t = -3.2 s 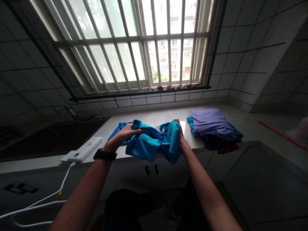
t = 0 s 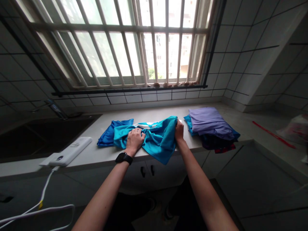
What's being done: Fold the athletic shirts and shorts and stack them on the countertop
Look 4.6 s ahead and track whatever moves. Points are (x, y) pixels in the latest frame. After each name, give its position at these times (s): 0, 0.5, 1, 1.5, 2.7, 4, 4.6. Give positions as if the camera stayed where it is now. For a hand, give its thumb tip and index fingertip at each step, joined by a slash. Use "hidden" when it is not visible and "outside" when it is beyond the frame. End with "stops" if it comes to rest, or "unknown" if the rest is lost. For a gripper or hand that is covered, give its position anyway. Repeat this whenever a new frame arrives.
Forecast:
turquoise athletic shirt: (151, 137) (151, 137) (150, 138) (150, 148) stops
left hand: (143, 133)/(142, 133) (143, 133)/(143, 132) (143, 134)/(143, 133) (138, 150)/(139, 149) (115, 109)/(119, 114) (121, 140)/(122, 136) (136, 135)/(140, 135)
right hand: (175, 121)/(171, 122) (169, 125)/(169, 115) (168, 126)/(165, 123) (170, 123)/(170, 125) (156, 125)/(160, 127) (165, 128)/(163, 125) (158, 129)/(161, 124)

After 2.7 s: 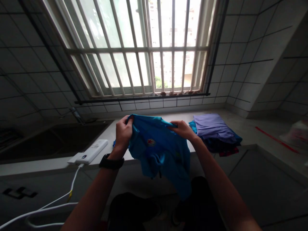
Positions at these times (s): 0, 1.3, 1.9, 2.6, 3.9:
left hand: (134, 115)/(135, 119) (133, 143)/(134, 139) (146, 138)/(149, 138) (148, 137)/(148, 133) (148, 136)/(149, 134)
right hand: (166, 128)/(169, 131) (172, 132)/(169, 130) (165, 133)/(168, 128) (168, 133)/(169, 129) (189, 140)/(190, 139)

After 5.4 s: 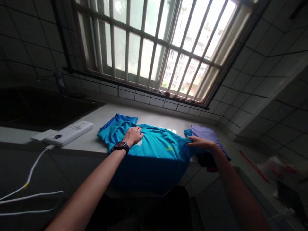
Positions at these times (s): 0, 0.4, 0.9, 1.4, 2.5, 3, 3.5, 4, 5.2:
left hand: (142, 133)/(142, 130) (142, 133)/(142, 130) (142, 133)/(143, 131) (141, 133)/(141, 131) (141, 133)/(141, 132) (141, 133)/(141, 131) (141, 133)/(141, 131) (141, 133)/(141, 131) (145, 136)/(148, 134)
right hand: (186, 146)/(186, 143) (177, 154)/(178, 151) (196, 140)/(193, 140) (168, 135)/(171, 134) (186, 152)/(187, 153) (184, 146)/(188, 148) (185, 132)/(187, 132) (169, 145)/(168, 139) (167, 137)/(168, 133)

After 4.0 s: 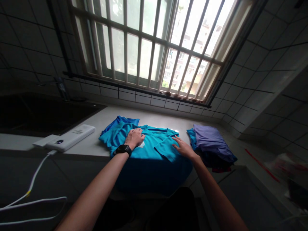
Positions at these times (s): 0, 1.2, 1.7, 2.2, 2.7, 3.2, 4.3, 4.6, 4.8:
left hand: (143, 134)/(143, 132) (147, 138)/(150, 135) (117, 133)/(110, 131) (113, 124)/(108, 126) (143, 147)/(137, 145) (142, 140)/(140, 142) (147, 139)/(144, 140) stops
right hand: (172, 145)/(170, 139) (170, 138)/(171, 133) stops

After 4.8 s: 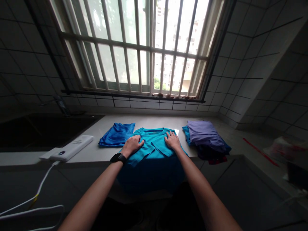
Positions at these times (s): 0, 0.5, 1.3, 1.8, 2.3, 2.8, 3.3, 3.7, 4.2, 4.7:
turquoise athletic shirt: (153, 157) (153, 157) (153, 157) (152, 157) (152, 157) (152, 157) (152, 157) (153, 156) (151, 156) (152, 144)
left hand: (143, 140)/(140, 142) (143, 140)/(141, 142) (143, 140)/(141, 142) (144, 140)/(141, 142) (143, 140)/(140, 142) (143, 140)/(140, 142) (143, 140)/(140, 142) (143, 140)/(140, 141) (136, 140)/(134, 138) (138, 116)/(136, 117)

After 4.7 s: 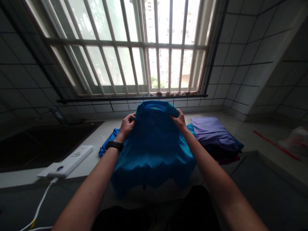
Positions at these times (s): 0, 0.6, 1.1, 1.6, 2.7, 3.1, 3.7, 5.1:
turquoise athletic shirt: (155, 148) (154, 160) (158, 149) (156, 151) (158, 149) (157, 148) stops
left hand: (137, 120)/(135, 121) (130, 171)/(129, 173) (138, 147)/(141, 147) (127, 158)/(129, 159) (139, 154)/(140, 147) (139, 154)/(139, 147) (139, 154)/(139, 147) (150, 162)/(145, 155)
right hand: (170, 118)/(171, 116) (189, 167)/(183, 167) (181, 141)/(176, 138) (189, 152)/(186, 151) (175, 148)/(175, 141) (175, 148)/(175, 141) (175, 148)/(175, 141) (173, 136)/(173, 132)

